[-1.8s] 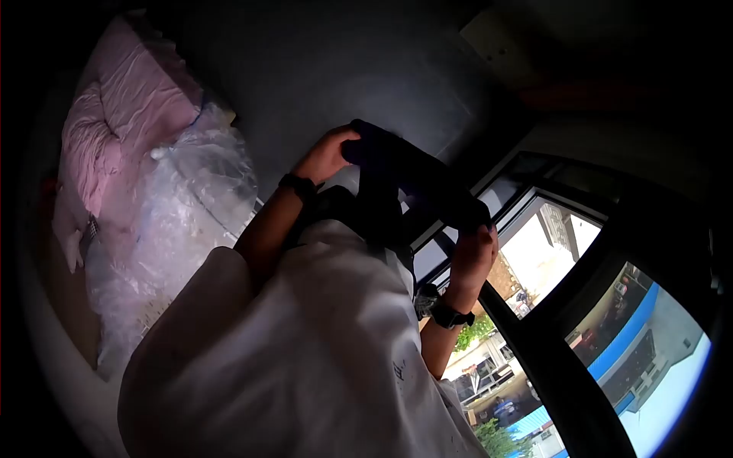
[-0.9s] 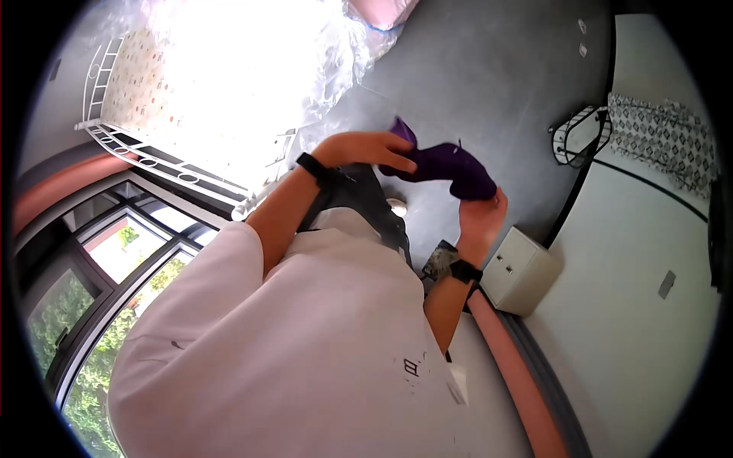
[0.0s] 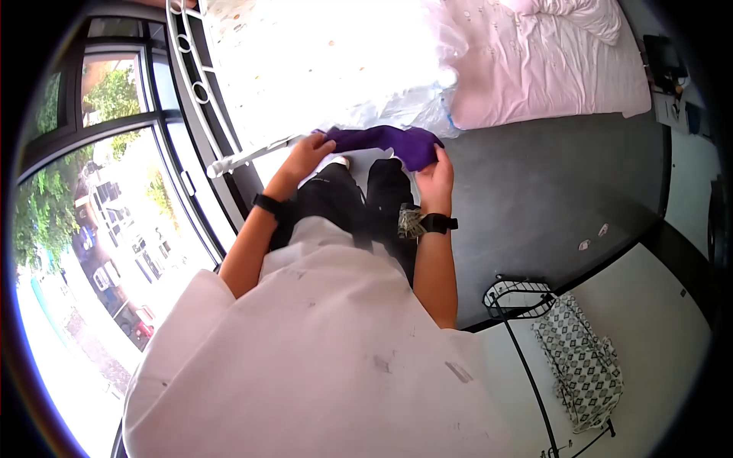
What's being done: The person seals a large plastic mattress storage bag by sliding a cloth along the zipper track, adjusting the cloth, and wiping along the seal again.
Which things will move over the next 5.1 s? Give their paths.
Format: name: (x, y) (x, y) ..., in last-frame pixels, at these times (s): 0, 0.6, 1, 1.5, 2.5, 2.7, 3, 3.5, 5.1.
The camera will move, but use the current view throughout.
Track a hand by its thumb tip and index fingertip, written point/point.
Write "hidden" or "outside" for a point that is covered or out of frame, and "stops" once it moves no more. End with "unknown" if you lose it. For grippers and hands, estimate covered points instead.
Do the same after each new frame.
purple cloth: (384, 140) (446, 90) (449, 83) (451, 96) (509, 90) (527, 86) (584, 85) (645, 127) (673, 161)
large clear plastic mattress bag with blue edge: (378, 66) (378, 66) (378, 66) (387, 49) (416, 0) (438, 14) (475, 39) (531, 85) (667, 117)
left hand: (334, 142)/(329, 148) (437, 104)/(440, 108) (477, 108)/(480, 109) (444, 97)/(439, 102) (501, 110)/(490, 113) (541, 120)/(531, 123) (577, 127)/(572, 125) (632, 157)/(629, 149) (662, 154)/(661, 146)
right hand: (436, 145)/(429, 137) (459, 77)/(455, 60) (463, 68)/(465, 56) (458, 73)/(451, 80) (497, 71)/(492, 76) (511, 65)/(504, 70) (575, 46)/(558, 45) (658, 100)/(654, 78) (681, 154)/(680, 157)

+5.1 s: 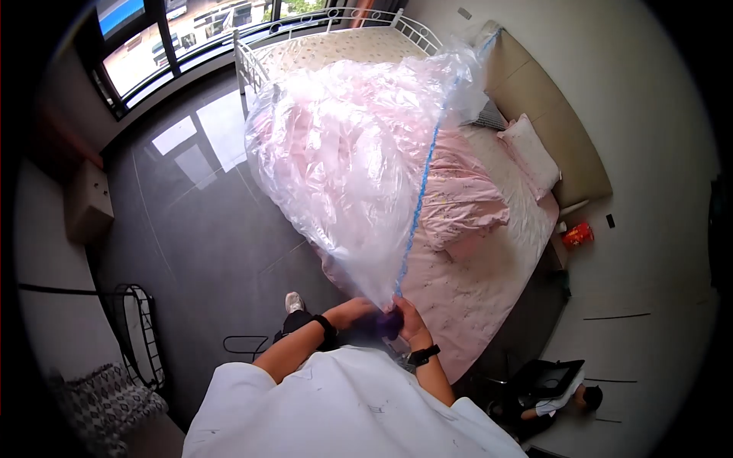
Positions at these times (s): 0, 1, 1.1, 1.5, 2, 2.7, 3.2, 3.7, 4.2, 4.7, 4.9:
purple cloth: (384, 324) (431, 390) (434, 395) (445, 415) (467, 413) (508, 391) (496, 395) (505, 408) (501, 419) (491, 422) (477, 419)
large clear plastic mattress bag with blue edge: (361, 155) (450, 296) (452, 305) (454, 337) (467, 329) (525, 326) (509, 320) (529, 329) (528, 357) (501, 328) (471, 317)
left hand: (375, 313)/(381, 309) (423, 377)/(429, 376) (424, 383)/(430, 381) (442, 399)/(447, 399) (466, 400)/(472, 397) (510, 381)/(513, 380) (479, 389)/(481, 389) (501, 400)/(504, 399) (492, 421)/(493, 421) (488, 411)/(488, 414) (464, 415)/(466, 418)
right hand: (396, 296)/(392, 303) (449, 370)/(441, 371) (453, 376)/(443, 377) (466, 395)/(458, 398) (485, 399)/(473, 397) (518, 376)/(510, 378) (513, 377)/(510, 383) (509, 400)/(506, 401) (514, 395)/(515, 398) (497, 406)/(496, 410) (478, 408)/(478, 413)

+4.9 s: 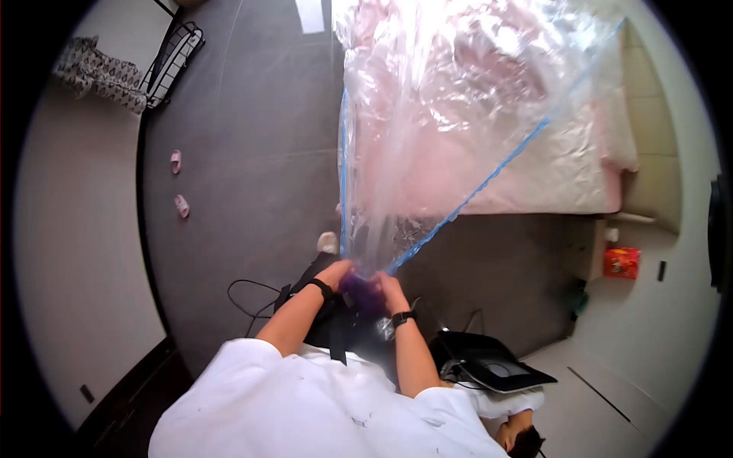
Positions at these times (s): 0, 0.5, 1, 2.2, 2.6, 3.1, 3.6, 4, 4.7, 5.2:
purple cloth: (363, 292) (383, 248) (438, 244) (541, 198) (587, 214) (631, 203) (629, 211) (627, 217) (645, 240) (656, 244)
large clear plastic mattress bag with blue edge: (441, 86) (376, 177) (432, 133) (518, 106) (582, 105) (618, 118) (640, 130) (649, 150) (653, 158) (665, 176)
left hand: (353, 266)/(352, 271) (383, 231)/(383, 233) (440, 242)/(438, 241) (530, 199)/(527, 199) (595, 200)/(590, 200) (620, 205)/(618, 203) (628, 214)/(624, 213) (629, 228)/(625, 228) (637, 248)/(634, 246) (654, 231)/(651, 229)
right hand: (378, 274)/(373, 281) (400, 239)/(393, 248) (444, 222)/(443, 226) (554, 187)/(553, 191) (590, 221)/(590, 222) (645, 182)/(642, 182) (652, 200)/(650, 202) (648, 225)/(647, 224) (656, 213)/(653, 211) (663, 236)/(662, 238)

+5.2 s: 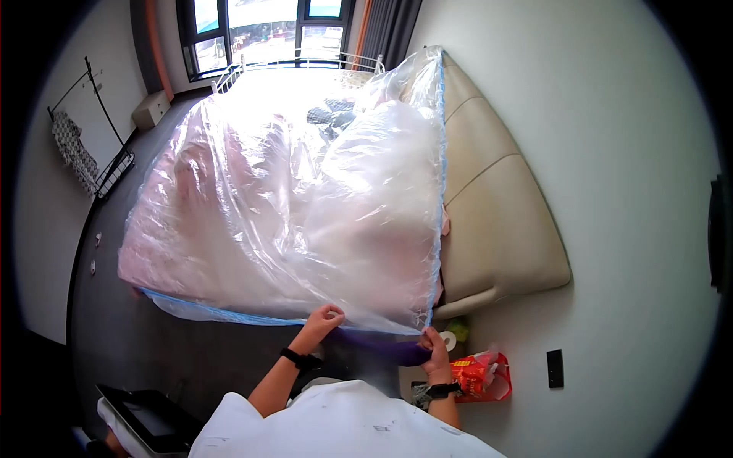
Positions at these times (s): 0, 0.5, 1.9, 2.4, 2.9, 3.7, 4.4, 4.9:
purple cloth: (384, 347) (432, 371) (555, 302) (543, 303) (502, 309) (486, 329) (483, 336) (471, 340)
large clear plastic mattress bag with blue edge: (304, 200) (353, 231) (477, 212) (475, 217) (418, 227) (439, 229) (429, 198) (439, 202)
left hand: (342, 318)/(342, 316) (418, 340)/(422, 344) (556, 290)/(560, 296) (545, 293)/(544, 297) (481, 289)/(482, 295) (457, 318)/(457, 324) (455, 329)/(457, 335) (456, 334)/(452, 338)
right hand: (429, 329)/(427, 333) (465, 350)/(459, 348) (581, 286)/(581, 284) (554, 294)/(554, 289) (541, 288)/(541, 289) (522, 311)/(527, 305) (523, 313)/(524, 313) (518, 316)/(519, 317)

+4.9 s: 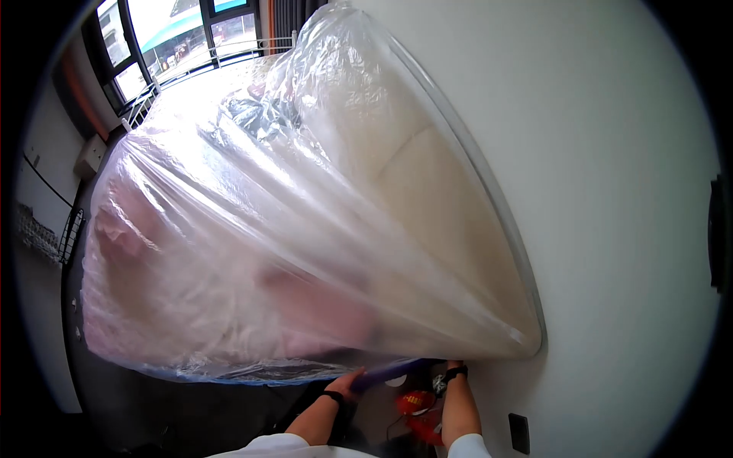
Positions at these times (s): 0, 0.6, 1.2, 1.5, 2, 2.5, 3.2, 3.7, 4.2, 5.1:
purple cloth: (389, 372) (394, 356) (328, 404) (306, 376) (342, 371) (340, 387) (345, 362) (339, 357) (314, 364) (293, 376)
large clear plastic mattress bag with blue edge: (304, 218) (262, 245) (238, 289) (232, 287) (263, 268) (304, 296) (272, 323) (269, 321) (264, 320) (258, 327)
left hand: (363, 372)/(365, 371) (348, 348)/(349, 353) (295, 385)/(300, 388) (257, 362)/(266, 366) (288, 363)/(298, 368) (291, 378)/(295, 382) (304, 357)/(307, 360) (304, 345)/(299, 341) (284, 356)/(285, 354) (263, 366)/(266, 364)
right hand: (454, 332)/(459, 330) (450, 335)/(450, 335) (345, 379)/(348, 377) (339, 351)/(340, 354) (400, 334)/(395, 337) (390, 355)/(389, 360) (386, 339)/(385, 342) (375, 345)/(375, 350) (347, 343)/(348, 343) (336, 349)/(333, 353)

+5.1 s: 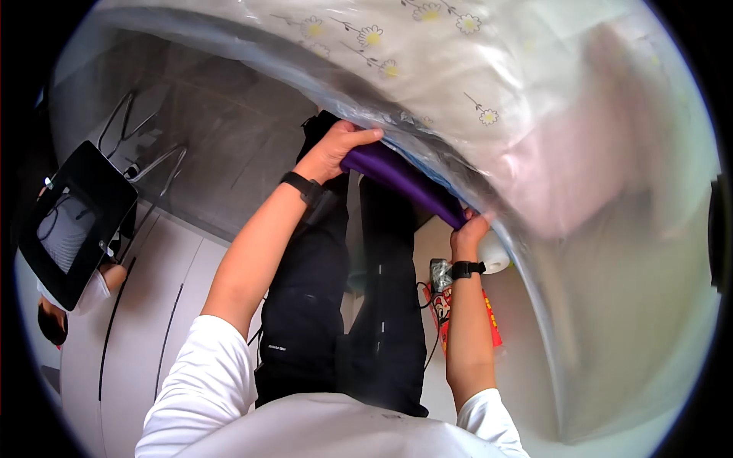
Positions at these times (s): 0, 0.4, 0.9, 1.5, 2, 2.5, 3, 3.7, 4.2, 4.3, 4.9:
purple cloth: (404, 181) (381, 174) (368, 154) (391, 137) (403, 150) (405, 145) (484, 297) (517, 375) (504, 364) (503, 388) (557, 457)
large clear plastic mattress bag with blue edge: (493, 92) (471, 69) (471, 70) (466, 89) (438, 83) (537, 165) (640, 289) hidden hidden hidden hidden
left hand: (379, 131)/(385, 124) (328, 113)/(342, 106) (306, 82)/(320, 85) (353, 74)/(357, 56) (355, 83)/(361, 65) (350, 69)/(364, 74) (477, 220)/(476, 220) (518, 407)/(510, 379) (496, 400)/(481, 386) (497, 446)/(480, 430) outside
right hand: (490, 206)/(479, 203) (475, 198)/(469, 196) (457, 181)/(447, 178) (447, 170)/(441, 170) (448, 160)/(441, 166) (472, 172)/(465, 170) (529, 324)/(525, 315) (562, 364)/(553, 346) (545, 348)/(538, 333) (535, 357)/(529, 344) (599, 447)/(601, 443)

